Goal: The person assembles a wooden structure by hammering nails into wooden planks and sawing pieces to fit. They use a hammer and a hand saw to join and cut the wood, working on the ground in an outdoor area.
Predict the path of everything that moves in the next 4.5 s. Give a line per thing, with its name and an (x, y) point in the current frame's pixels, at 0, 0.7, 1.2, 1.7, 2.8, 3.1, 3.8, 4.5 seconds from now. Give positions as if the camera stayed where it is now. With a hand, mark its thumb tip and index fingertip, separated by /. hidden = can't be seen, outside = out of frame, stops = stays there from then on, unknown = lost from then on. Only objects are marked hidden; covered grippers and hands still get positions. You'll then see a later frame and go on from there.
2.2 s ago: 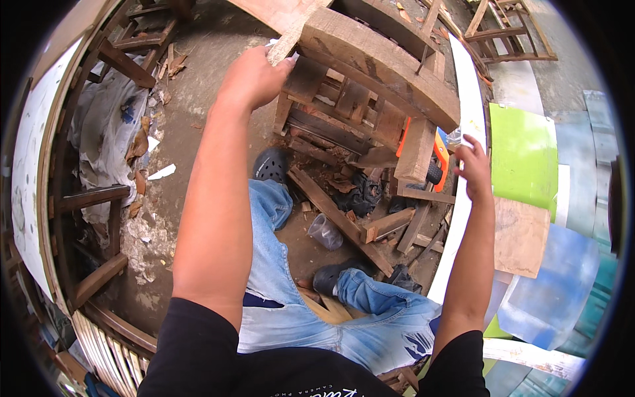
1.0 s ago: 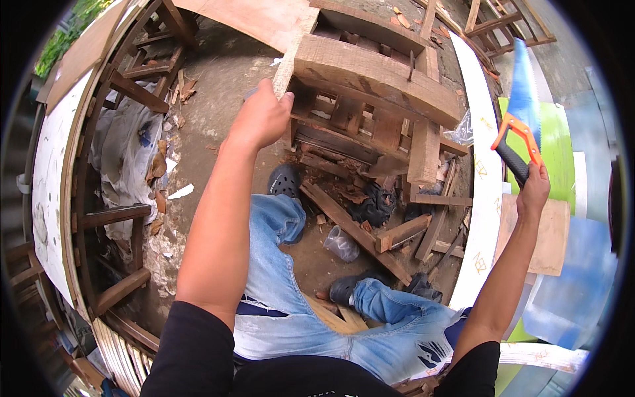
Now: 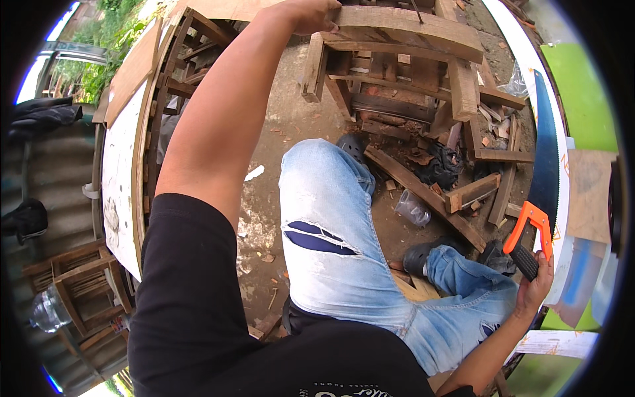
hand saw with orange handle: (541, 184) (536, 191) (532, 179) (530, 165) (519, 181) (518, 181) (526, 188) (526, 190)
left hand: (326, 27)/(336, 13) (339, 28)/(340, 4) (491, 218)/(484, 229) (494, 241)/(490, 231) (441, 43)/(440, 17) (439, 43)/(439, 17) (441, 52)/(442, 18) (442, 54)/(436, 25)
right hand: (544, 254)/(543, 244) (546, 253)/(544, 244) (530, 267)/(529, 251) (496, 268)/(520, 243) (492, 257)/(499, 249) (492, 256)/(500, 248) (498, 275)/(509, 268) (500, 271)/(509, 269)

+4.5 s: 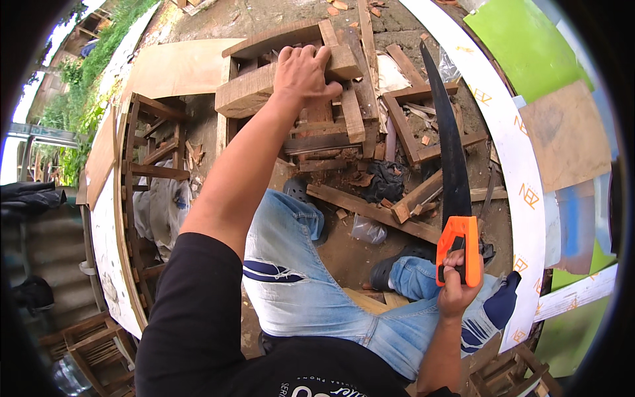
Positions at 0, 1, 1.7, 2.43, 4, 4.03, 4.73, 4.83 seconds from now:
hand saw with orange handle: (453, 179) (386, 136) (359, 140) (361, 138) (358, 130) (358, 132) (348, 110) (346, 97)
left hand: (334, 82)/(322, 57) (329, 57)/(321, 49) (333, 53)/(330, 54) (334, 55)/(330, 53) (332, 43)/(327, 51) stops
right hand: (449, 267)/(457, 262) (394, 229)/(398, 223) (367, 240)/(372, 226) (377, 236)/(380, 224) (377, 231)/(379, 220) (377, 233)/(379, 222) (365, 169)/(382, 132) (365, 152)/(379, 116)

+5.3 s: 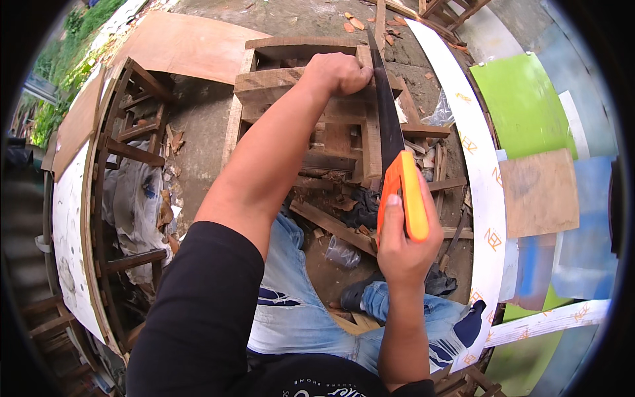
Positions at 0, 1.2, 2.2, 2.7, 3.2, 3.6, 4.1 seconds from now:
hand saw with orange handle: (392, 137) (393, 134) (423, 125) (464, 248) (435, 276) (404, 320) (413, 324)
thick wooden block with nail: (317, 89) (318, 89) (319, 85) (319, 82) (451, 229) (435, 256) (448, 265)
ladder-like wooden frame: (319, 111) (319, 111) (319, 111) (319, 111) (319, 111) (319, 111) (305, 103)
left hand: (369, 69)/(356, 75) (370, 70)/(357, 75) (366, 64)/(357, 68) (330, 95)/(332, 68) (448, 251)/(441, 212) (442, 266)/(429, 227) (255, 135)/(247, 142)
right hand: (396, 195)/(414, 163) (398, 176)/(414, 146) (429, 187)/(440, 162) (458, 298)/(475, 279) (432, 280)/(446, 260) (421, 290)/(427, 258) (438, 292)/(444, 266)

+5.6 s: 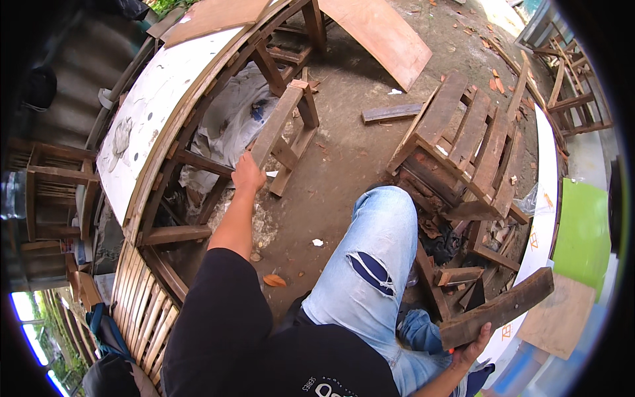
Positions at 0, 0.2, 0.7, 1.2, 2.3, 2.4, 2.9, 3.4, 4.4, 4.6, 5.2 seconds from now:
hand saw with orange handle: (474, 298) (474, 294) (502, 333) (454, 372) (515, 313) (518, 329) (518, 359) (527, 353) (514, 335) (519, 333) (486, 258)
thick wooden block with nail: (498, 308) (500, 307) (519, 354) (527, 332) (476, 248) (483, 259) (488, 308) (503, 308) (503, 314) (531, 278) (516, 182)
ladder-like wooden frame: (286, 139) (285, 140) (294, 151) (321, 146) stops
left hand: (262, 173)/(249, 158) (266, 172)/(246, 155) (313, 155)/(307, 130) (494, 337)/(508, 306) (482, 248)/(483, 254) (487, 254)/(492, 260) (505, 276)/(516, 308) (520, 281)/(518, 311) (471, 322)/(471, 300) (495, 296)/(505, 257) (491, 192)/(494, 151)
right hand: (490, 326)/(489, 312) (493, 325)/(490, 312) (503, 374)/(509, 352) (495, 353)/(514, 331) (490, 315)/(507, 308) (495, 329)/(509, 323) (496, 360)/(507, 355) (516, 353)/(523, 345) (534, 323)/(531, 323) (530, 321)/(533, 315) (448, 258)/(453, 246)

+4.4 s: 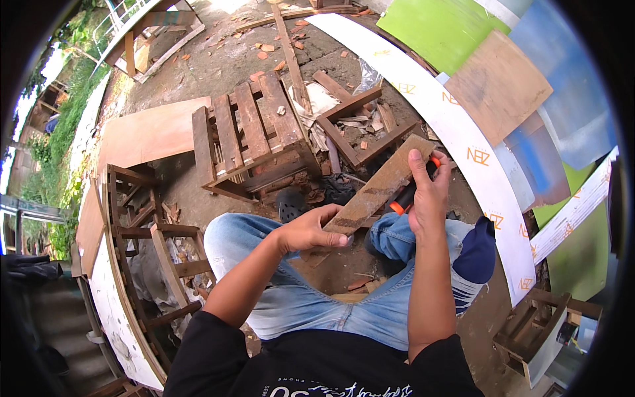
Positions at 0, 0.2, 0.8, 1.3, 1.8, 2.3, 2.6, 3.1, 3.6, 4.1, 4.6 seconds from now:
hand saw with orange handle: (417, 184) (429, 172) (369, 156) (359, 165) (357, 171) stops
thick wooden block with nail: (379, 189) (360, 136) (281, 111) (274, 112) (284, 123) (281, 129) (272, 126) (233, 119) (228, 119) (266, 131) (269, 139)
claw hammer with wooden handle: hidden hidden hidden hidden (400, 190) (423, 147) (395, 146) (389, 139) (339, 135) (336, 131) (321, 112)
left hand: (347, 235)/(350, 213) (336, 197)/(320, 162) (266, 148)/(242, 126) (259, 148)/(234, 128) (265, 159)/(246, 135) (259, 171)/(237, 146) (250, 160)/(226, 143) (209, 113)/(187, 113) (207, 107)/(182, 111) (223, 138)/(214, 143) (247, 169)/(228, 145)
right hand: (418, 150)/(430, 149) (423, 151)/(427, 140) (344, 197)/(338, 186) (359, 188)/(356, 181) (412, 181)/(414, 182) (441, 158)/(443, 150) (400, 164)/(396, 159) (384, 175)/(382, 161) (339, 171)/(339, 169) (332, 164)/(329, 164) (324, 140)/(327, 123)

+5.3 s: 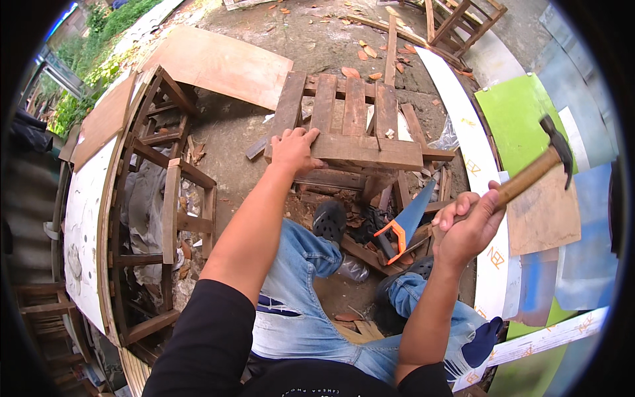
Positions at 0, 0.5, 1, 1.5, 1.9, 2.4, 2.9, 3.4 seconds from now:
claw hammer with wooden handle: (521, 181) (518, 178) (521, 155) (446, 143) (392, 174) (391, 175) (385, 177) (384, 179)
right hand: (478, 191)/(472, 182) (480, 198)/(470, 192) (494, 176)/(478, 179) (434, 171)/(429, 181) (394, 192)/(395, 203) (394, 190)/(394, 201) (396, 197)/(401, 203) (393, 199)/(401, 203)

